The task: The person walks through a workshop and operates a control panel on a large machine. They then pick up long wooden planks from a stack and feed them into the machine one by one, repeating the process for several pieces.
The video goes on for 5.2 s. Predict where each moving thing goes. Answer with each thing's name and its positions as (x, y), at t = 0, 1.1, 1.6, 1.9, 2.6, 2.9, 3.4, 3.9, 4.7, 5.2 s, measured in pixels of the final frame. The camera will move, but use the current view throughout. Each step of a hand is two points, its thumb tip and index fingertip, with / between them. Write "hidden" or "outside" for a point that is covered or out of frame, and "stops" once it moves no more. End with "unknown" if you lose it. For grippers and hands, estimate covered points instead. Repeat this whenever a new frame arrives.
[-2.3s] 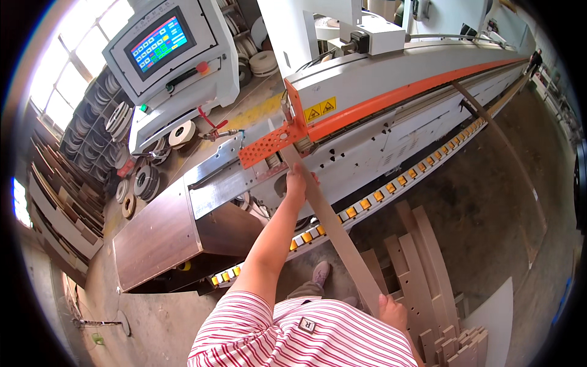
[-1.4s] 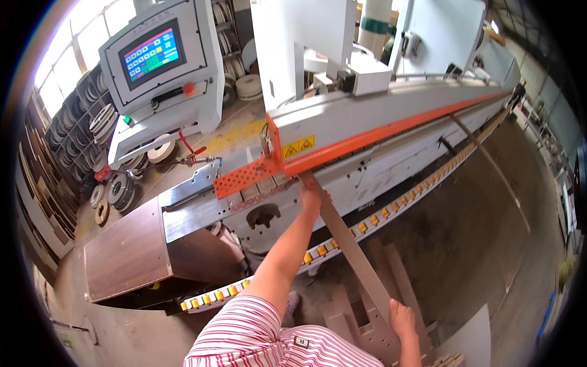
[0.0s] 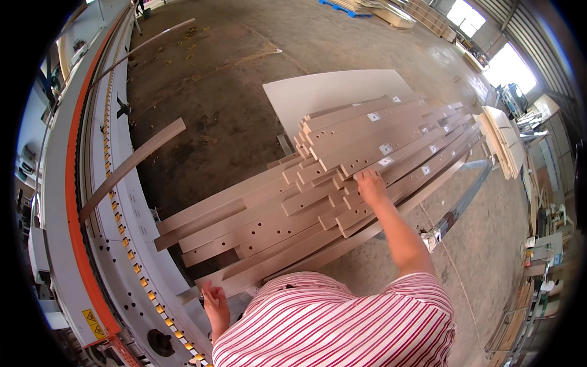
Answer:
long brown wooden plank: (408, 154) (164, 364) (150, 364) (141, 363) (132, 307) (43, 200) stops
brown wooden plank with label: hidden hidden hidden hidden hidden hidden hidden (362, 138) (204, 298) (183, 327)
left hand: (220, 292)/(211, 282) (149, 337)/(151, 334) (142, 334)/(146, 327) (141, 334)/(145, 326) (120, 297)/(125, 292) (141, 303)/(138, 303) (184, 304)/(174, 302) (211, 302)/(204, 299) (177, 321)/(179, 311) (157, 340)/(155, 327)
right hand: (358, 186)/(358, 178) (268, 272)/(256, 255) (236, 295)/(211, 280) (236, 294)/(212, 279) (208, 256)/(186, 240) (262, 201)/(243, 181) (348, 164)/(341, 147) (338, 160)/(327, 150) (262, 255)/(252, 239) (261, 276)/(247, 261)

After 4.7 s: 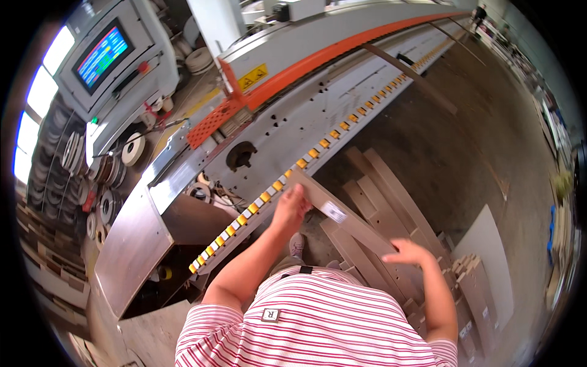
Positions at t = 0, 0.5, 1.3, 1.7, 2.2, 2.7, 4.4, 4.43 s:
brown wooden plank with label: (347, 220) (304, 196) (294, 183) (292, 186) (316, 170) (448, 52) stops
left hand: (297, 186)/(306, 187) (249, 154)/(264, 152) (245, 134)/(254, 138) (244, 134)/(251, 139) (265, 115)/(272, 120) (313, 158)/(305, 147) (251, 158)/(252, 161) (250, 156)/(252, 158)
right hand: (384, 262)/(388, 247) (358, 264)/(370, 248) (338, 247)/(347, 220) (339, 247)/(346, 219) (359, 221)/(367, 197) (420, 224)/(436, 204) (387, 257)/(394, 239) (386, 258)/(391, 241)

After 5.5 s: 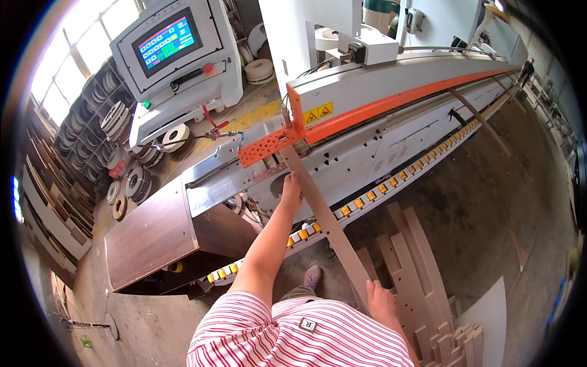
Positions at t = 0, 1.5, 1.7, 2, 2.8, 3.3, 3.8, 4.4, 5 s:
drilled wooden plank with label: (328, 223) (393, 211) (511, 110) stops
long drilled wooden plank with label: hidden hidden hidden outside (402, 302) (331, 234) (325, 223) (335, 216) (491, 134)
left hand: (294, 171)/(302, 173) (335, 163)/(337, 163) (318, 184)/(314, 173) (318, 215)/(321, 204) (332, 222)/(331, 214) (296, 174)/(301, 176) (292, 165)/(299, 170) (301, 159)/(308, 166) (328, 156)/(330, 158)
right hand: (369, 283)/(373, 290) (418, 254)/(425, 249) (443, 286)/(449, 280) (456, 344)/(469, 336) (395, 314)/(408, 301) (362, 307)/(379, 297) (354, 295)/(371, 285) (365, 289)/(381, 279) (404, 291)/(416, 275)

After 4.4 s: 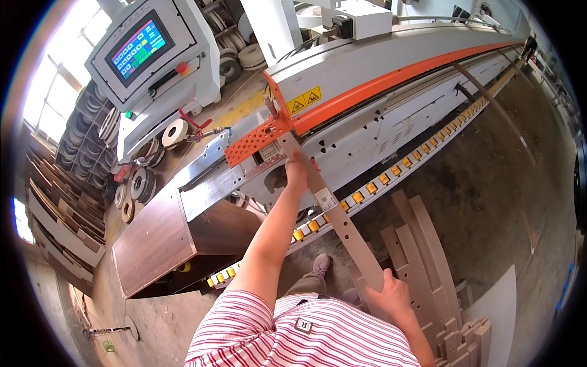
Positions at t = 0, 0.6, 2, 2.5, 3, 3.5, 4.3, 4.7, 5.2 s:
long drilled wooden plank with label: (334, 211) (508, 111) stops
short drilled wooden plank: hidden hidden (320, 261) (295, 215) (302, 208) (323, 190) (479, 102) stops
brown wooden plank with label: hidden hidden hidden hidden hidden hidden outside outside (425, 349)
left hand: (295, 149)/(304, 155) (325, 143)/(328, 144) (271, 166)/(273, 169) (291, 163)/(298, 166) (286, 158)/(296, 163) (302, 148)/(312, 155) (318, 197)/(319, 188) (341, 238)/(345, 235) (381, 268)/(381, 266)
right hand: (368, 289)/(385, 277) (408, 291)/(422, 275) (366, 289)/(379, 269) (337, 268)/(351, 240) (336, 263)/(349, 236) (356, 253)/(368, 224) (475, 313)/(486, 306) (466, 336)/(478, 327) (381, 302)/(398, 286)

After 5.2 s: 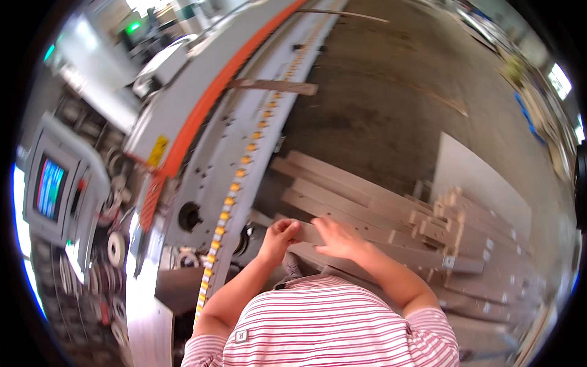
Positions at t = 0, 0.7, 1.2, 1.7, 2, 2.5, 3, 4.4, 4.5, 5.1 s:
brown wooden plank with label: (385, 252) (216, 229) (206, 224) (210, 206) (225, 178) (337, 20) stops
drilled wooden plank with label: hidden hidden hidden hidden hidden hidden (460, 287) (178, 230) (177, 228) (168, 207)
left hand: (292, 223)/(295, 222) (183, 203)/(190, 202) (177, 202)/(188, 200) (182, 189)/(193, 190) (192, 164)/(201, 164) (220, 187)/(214, 179) (311, 247)/(314, 240) (182, 197)/(189, 197) (179, 197)/(187, 196) (179, 193)/(188, 192)
right hand: (318, 248)/(319, 225) (297, 258)/(298, 233) (289, 257)/(289, 233) (295, 241)/(295, 218) (302, 212)/(299, 188) (399, 278)/(402, 262) (388, 289)/(395, 270) (303, 259)/(301, 232) (300, 258)/(298, 232) (301, 251)/(299, 225)

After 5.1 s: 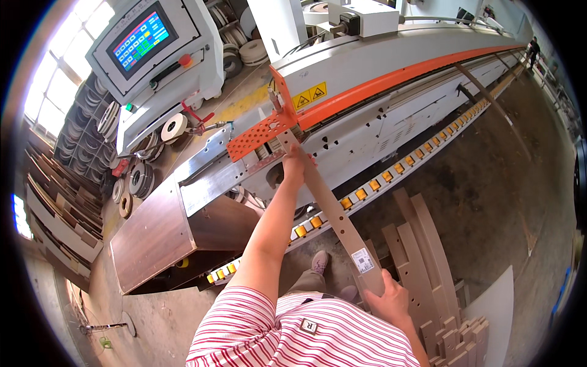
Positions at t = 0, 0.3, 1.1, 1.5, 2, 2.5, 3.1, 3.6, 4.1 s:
drilled wooden plank with label: (336, 215) (353, 198) (514, 121) stops
drilled wooden plank with label: hidden hidden hidden outside outside (400, 324) (328, 218) (322, 211) (327, 206)
left hand: (293, 144)/(302, 150) (305, 138)/(314, 144) (342, 173)/(341, 159) (360, 226)/(366, 212) (362, 254)/(367, 246) (351, 237)/(349, 237) (294, 156)/(302, 160) (288, 147)/(296, 152) (290, 145)/(300, 150)
right hand: (368, 293)/(384, 270) (383, 282)/(398, 260) outside outside outside/(424, 365) (383, 326)/(400, 310) (359, 286)/(377, 267) (350, 276)/(368, 255) (354, 274)/(371, 252)

